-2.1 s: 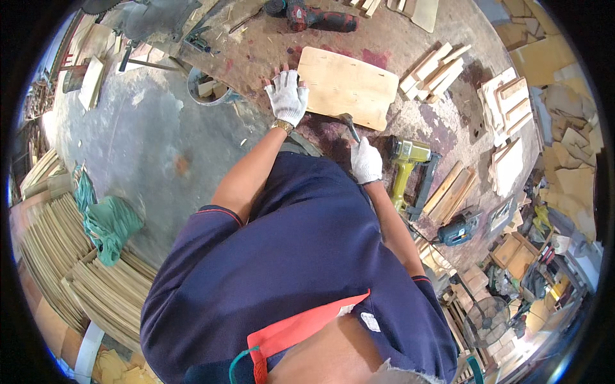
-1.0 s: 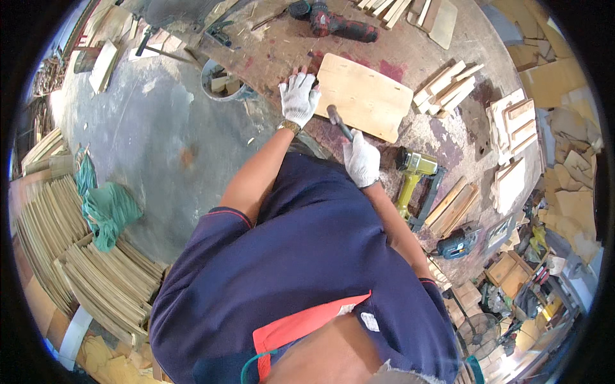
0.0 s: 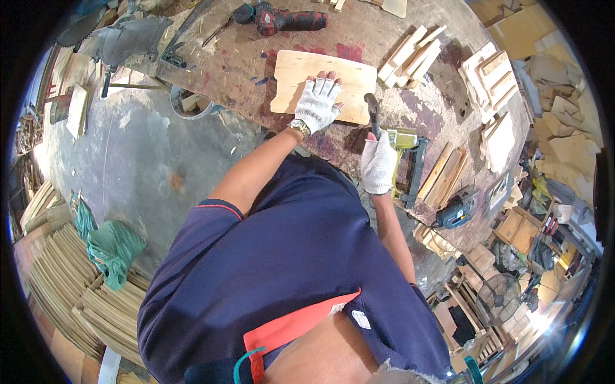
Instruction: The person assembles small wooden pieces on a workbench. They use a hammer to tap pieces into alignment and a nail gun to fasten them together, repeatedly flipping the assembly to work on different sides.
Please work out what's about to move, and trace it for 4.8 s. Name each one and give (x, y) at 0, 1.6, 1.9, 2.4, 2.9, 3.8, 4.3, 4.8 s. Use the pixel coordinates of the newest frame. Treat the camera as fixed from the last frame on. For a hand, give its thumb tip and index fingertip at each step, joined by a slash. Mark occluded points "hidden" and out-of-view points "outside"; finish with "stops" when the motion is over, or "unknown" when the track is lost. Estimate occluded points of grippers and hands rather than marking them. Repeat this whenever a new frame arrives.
claw hammer with dark handle: (375, 127) (365, 125) (359, 107) (363, 94) (352, 118) (342, 105) (312, 82) (320, 102)
left hand: (339, 105)/(339, 81) (341, 114)/(340, 86) (304, 83)/(291, 65) (285, 81)/(272, 68) stops
right hand: (369, 137)/(373, 140) (360, 130)/(365, 136) (358, 115)/(362, 116) (357, 109)/(363, 115) (349, 121)/(355, 128) (337, 117)/(345, 123) (313, 98)/(320, 100) (320, 110)/(330, 116)

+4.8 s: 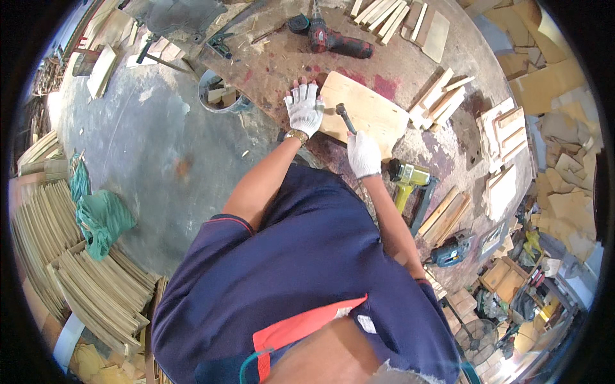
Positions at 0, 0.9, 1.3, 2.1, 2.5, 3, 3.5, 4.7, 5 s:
claw hammer with dark handle: (350, 126) (361, 96) (364, 103) (382, 102) (384, 116) (418, 126) (393, 117) (434, 139) (434, 139)
pale nailed wooden panel assembly: (363, 114) (363, 114) (363, 114) (363, 114) (363, 114) (363, 114) (363, 114) (358, 137) (406, 107)
yellow-green nail gun: (410, 187) (410, 187) (410, 187) (410, 187) (410, 187) (410, 187) (410, 187) (431, 199) (432, 208)
left hand: (321, 99)/(313, 82) (327, 99)/(314, 80) (327, 98)/(314, 81) (359, 103)/(361, 81) (359, 104)/(360, 82) (358, 104)/(360, 82) (356, 104)/(359, 82) (343, 111)/(333, 99) (387, 77)/(372, 85)
right hand: (348, 133)/(355, 141) (357, 102)/(362, 110) (358, 107)/(362, 119) (382, 110)/(387, 112) (381, 117)/(386, 121) (404, 125)/(399, 127) (390, 124)/(402, 117) (413, 181)/(417, 177) (402, 218)/(404, 214)

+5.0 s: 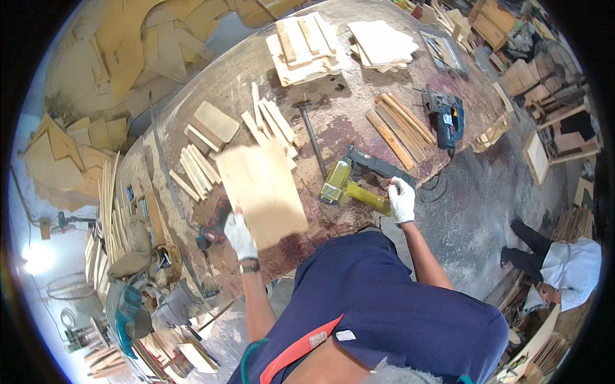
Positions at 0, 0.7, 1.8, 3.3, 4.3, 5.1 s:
claw hammer with dark handle: (312, 140) (312, 140) hidden (280, 191) (278, 197) (336, 196)
pale nailed wooden panel assembly: (261, 194) (293, 51) stops
smooth pale notched wooden board: (381, 42) (381, 42) (334, 164) (264, 221) (265, 225) (303, 229)
notched wooden board with knots and marks: hidden hidden hidden (267, 226) (265, 233) (302, 235)
left hand: (237, 206)/(245, 217) (307, 157)/(313, 157) (289, 187)/(304, 183) (265, 242)/(254, 243) (268, 249)/(258, 245) (294, 251)/(284, 245)
right hand: (390, 186)/(387, 182) (400, 123)/(401, 121) (364, 195)/(362, 199) (281, 191)/(278, 184) (275, 201)/(279, 195) (330, 199)/(336, 197)

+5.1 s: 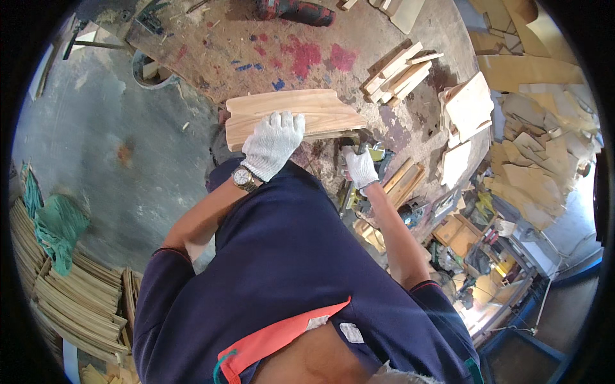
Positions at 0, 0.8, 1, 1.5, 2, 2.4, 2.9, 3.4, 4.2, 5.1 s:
claw hammer with dark handle: (354, 154) (381, 172) (409, 162) (389, 130) (361, 150) (345, 154) (369, 157) (387, 145) (359, 100) (350, 109)
smooth pale notched wooden board: (291, 113) (295, 99) (333, 83) (333, 90) (353, 115) (340, 125) (348, 118) (246, 68) (307, 77) (323, 93)
notched wooden board with knots and marks: (317, 136) (304, 115) (330, 99) (326, 108) (352, 135) (335, 159) (345, 141) (330, 118) (306, 85) (324, 104)
left hand: (287, 127)/(292, 114) (281, 124)/(284, 107) (281, 106)/(280, 86) (287, 113)/(290, 91) (330, 165)/(343, 120) (318, 170)/(346, 149) (315, 154)/(340, 119) (228, 54)/(200, 27) (263, 107)/(250, 83) (302, 109)/(289, 94)
right hand: (343, 144)/(346, 149) (370, 153)/(369, 154) (413, 148)/(403, 147) (384, 132)/(384, 126) (352, 149)/(352, 148) (343, 169)/(344, 170) (365, 157)/(358, 160) (383, 140)/(379, 141) (352, 99)/(352, 103) (345, 110)/(349, 113)

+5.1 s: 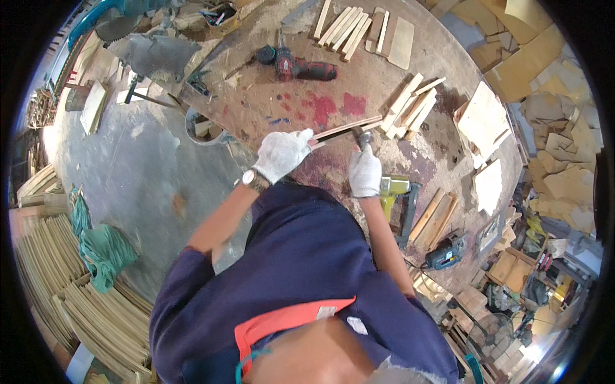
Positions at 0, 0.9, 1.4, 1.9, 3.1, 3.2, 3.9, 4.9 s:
claw hammer with dark handle: (364, 145) (374, 195) (359, 213) (394, 169) (355, 103) (357, 102) (353, 180) (388, 192)
smooth pale notched wooden board: (332, 131) (334, 160) (331, 159) (335, 131) (315, 123) (315, 122) (309, 97) (249, 59)
notched wooden board with knots and marks: (334, 139) hidden hidden (336, 140) (321, 136) (321, 135) (324, 154) (313, 130)
left hand: (317, 146)/(305, 135) (318, 187)/(319, 179) (314, 186)/(314, 175) (309, 147)/(304, 141) (304, 135)/(302, 126) (302, 134)/(301, 125) (290, 99)/(282, 96) (221, 76)/(228, 82)
right hand: (359, 146)/(365, 149) (365, 198)/(367, 201) (349, 218)/(354, 211) (376, 162)/(380, 165) (340, 73)/(338, 80) (339, 69)/(336, 74) (327, 157)/(331, 162) (378, 194)/(379, 187)

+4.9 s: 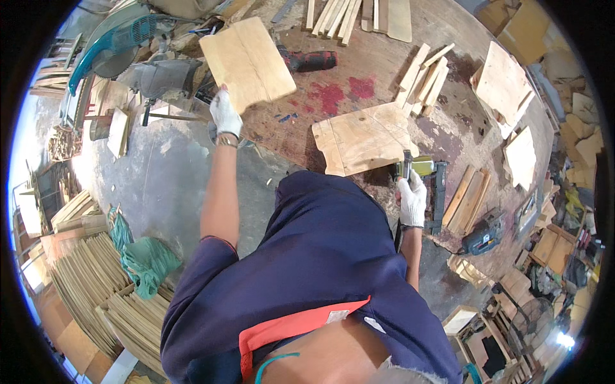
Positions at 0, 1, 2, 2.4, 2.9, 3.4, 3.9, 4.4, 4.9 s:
claw hammer with dark handle: (406, 175) (388, 137) (311, 130) (314, 131) (366, 123) (474, 149) stops
short wooden strip: (414, 67) (414, 67) (414, 67) (414, 67) (414, 67) (414, 67) (400, 82) (354, 130) (366, 126)
left hand: (222, 86)/(232, 90) (303, 138)/(278, 119) (307, 138)/(282, 118) (308, 136)/(281, 117) (304, 137)/(279, 118) (333, 136)/(315, 110) (312, 125)/(297, 112) (320, 133)/(312, 119) (327, 121)/(332, 110)
right hand: (400, 178)/(401, 170) (384, 152)/(388, 145) (323, 141)/(330, 145) (321, 140)/(331, 147) (364, 132)/(366, 136) (445, 118)/(455, 115) (404, 117)/(407, 111) (405, 174)/(428, 170) (415, 180)/(445, 177)

